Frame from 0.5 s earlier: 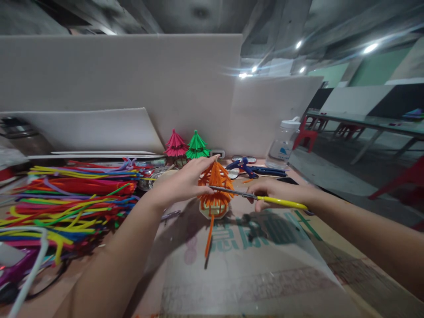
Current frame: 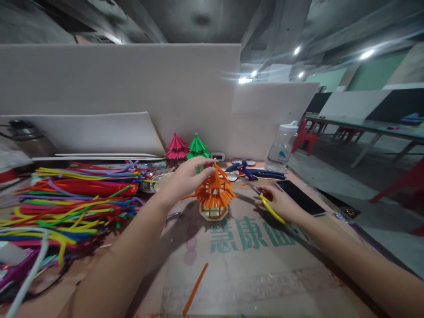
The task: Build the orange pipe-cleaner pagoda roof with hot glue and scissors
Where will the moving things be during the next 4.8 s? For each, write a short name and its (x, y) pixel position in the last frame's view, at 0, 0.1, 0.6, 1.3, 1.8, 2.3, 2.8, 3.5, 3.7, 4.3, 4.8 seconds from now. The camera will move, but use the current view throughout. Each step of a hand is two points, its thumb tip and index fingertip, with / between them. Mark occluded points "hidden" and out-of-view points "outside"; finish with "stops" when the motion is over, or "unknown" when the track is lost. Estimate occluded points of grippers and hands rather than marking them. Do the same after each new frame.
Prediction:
short orange pipe-cleaner piece: hidden hidden hidden (189, 198) (189, 198) (189, 198) (189, 198) (189, 198) (187, 197) (211, 258) hidden
left hand: (215, 169)/(216, 163) (216, 168)/(216, 165) (217, 166)/(217, 166) (216, 164)/(216, 164) (201, 165)/(202, 162) (188, 202)/(193, 202) (155, 192)/(164, 191) (175, 197)/(177, 194) (184, 203)/(187, 198) (185, 236)/(188, 237) (115, 221)/(121, 208)
right hand: (257, 200)/(255, 190) (256, 202)/(254, 191) (246, 182)/(242, 183) (236, 186)/(239, 192) (252, 198)/(254, 201) (248, 203)/(249, 207) (251, 204)/(249, 204) (252, 180)/(250, 184) (256, 188)/(252, 189) (226, 255)/(221, 256) (179, 257)/(178, 266)

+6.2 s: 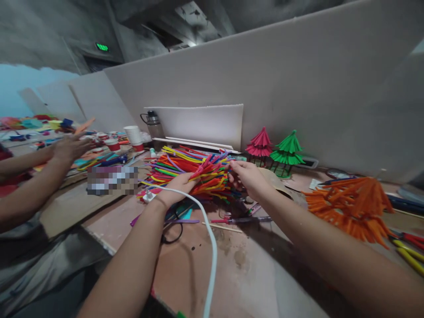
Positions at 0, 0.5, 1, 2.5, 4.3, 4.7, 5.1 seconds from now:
bundle of multicolored pipe cleaners: (199, 178) (200, 177) (200, 182) (316, 173) hidden (330, 175) (338, 174)
left hand: (204, 178)/(205, 178) (204, 176)/(204, 180) (212, 191)/(211, 174) (383, 164)/(358, 176) unknown
right hand: (229, 162)/(226, 171) (223, 183)/(222, 183) (230, 178)/(227, 181) unknown

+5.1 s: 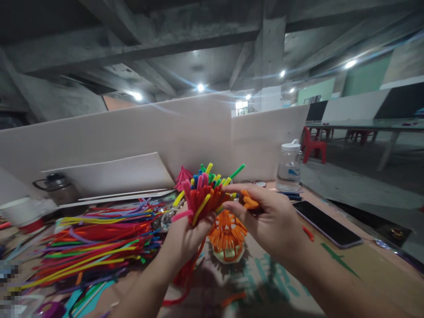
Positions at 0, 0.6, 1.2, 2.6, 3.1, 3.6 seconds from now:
bunch of orange pipe cleaners: (249, 201) (246, 198) (248, 195) (245, 201) (247, 202) (254, 216)
left hand: (211, 212)/(211, 223) (214, 209)/(219, 211) (215, 209)/(220, 210) (211, 209)/(221, 204) (216, 211)/(218, 206) (219, 209)/(222, 201)
right hand: (228, 201)/(224, 191) (226, 202)/(222, 191) (225, 198)/(222, 198) (221, 206)/(218, 208) (222, 208)/(220, 204) (235, 215)/(229, 197)

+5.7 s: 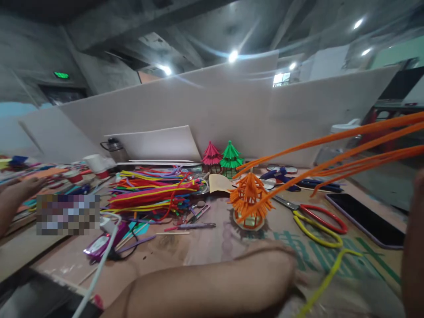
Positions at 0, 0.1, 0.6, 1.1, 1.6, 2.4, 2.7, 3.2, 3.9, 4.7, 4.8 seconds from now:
orange pipe-cleaner pagoda: (250, 201) (250, 201) (250, 201) (250, 201) (250, 201) (250, 201) (250, 201) (250, 201) (256, 188) (252, 187) (251, 187)
bunch of orange pipe cleaners: hidden hidden hidden (306, 154) (181, 180) (178, 164) (157, 182) stops
long orange pipe cleaner: hidden hidden hidden hidden hidden hidden (301, 172) (384, 199) (324, 201) (288, 215) (288, 215)
yellow pipe cleaner: (328, 278) (331, 275) (258, 232) (169, 185) hidden hidden hidden hidden hidden hidden hidden
left hand: (305, 290)/(294, 283) (322, 312)/(300, 284) (224, 231)/(228, 232) (271, 195)/(264, 156) (182, 184)/(183, 178) (181, 162)/(185, 159) (260, 180)/(263, 177) (250, 167)/(247, 165) (254, 166)/(253, 170) (249, 164)/(249, 169) (249, 164)/(249, 169)

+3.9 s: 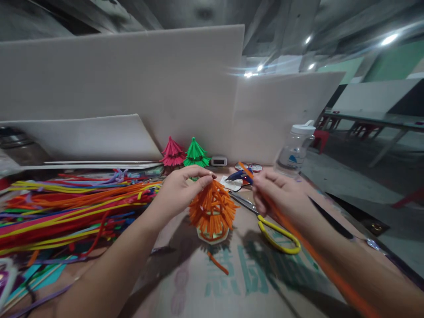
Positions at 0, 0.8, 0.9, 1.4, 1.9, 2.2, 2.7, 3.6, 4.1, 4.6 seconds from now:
orange pipe-cleaner pagoda: (213, 211) (208, 211) (206, 211) (204, 208) (201, 205) (203, 205) (203, 206) stops
blue hot glue gun: (241, 177) (244, 177) (242, 177) (262, 173) (263, 189) (252, 210) (250, 210) (251, 211) (252, 210) (255, 209)
long orange pipe cleaner: (291, 230) (251, 252) stops
left hand: (213, 177)/(213, 181) (207, 175)/(208, 180) (207, 175)/(208, 180) (205, 173)/(205, 178) (204, 173)/(204, 177) (205, 174)/(206, 178) (206, 175)/(207, 179) (206, 176)/(206, 180) (208, 177)/(208, 181) (209, 178)/(209, 182)
right hand: (251, 177)/(257, 193) (245, 185)/(248, 179) (244, 185)/(246, 180) (249, 182)/(250, 183) (248, 199)/(250, 201) (240, 224)/(246, 220) (236, 224)/(245, 217) (237, 226)/(242, 215) (238, 225)/(243, 215) (241, 226)/(245, 214)

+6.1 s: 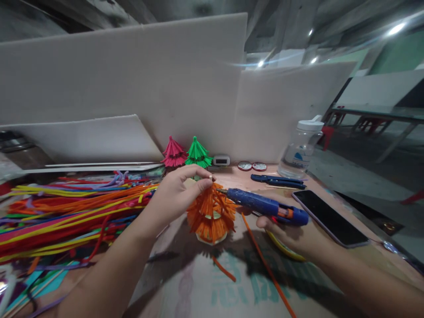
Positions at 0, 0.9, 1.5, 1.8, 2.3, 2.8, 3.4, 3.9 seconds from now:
blue hot glue gun: (264, 205) (258, 217) (259, 217) (259, 216) (259, 216) (261, 216) (264, 215) (266, 214)
right hand: (252, 224)/(249, 213) (246, 235)/(244, 212) (244, 236)/(245, 218) (243, 233)/(245, 213) (241, 233)/(246, 216) (245, 235)/(248, 217) (247, 232)/(250, 214) (253, 234)/(252, 214)

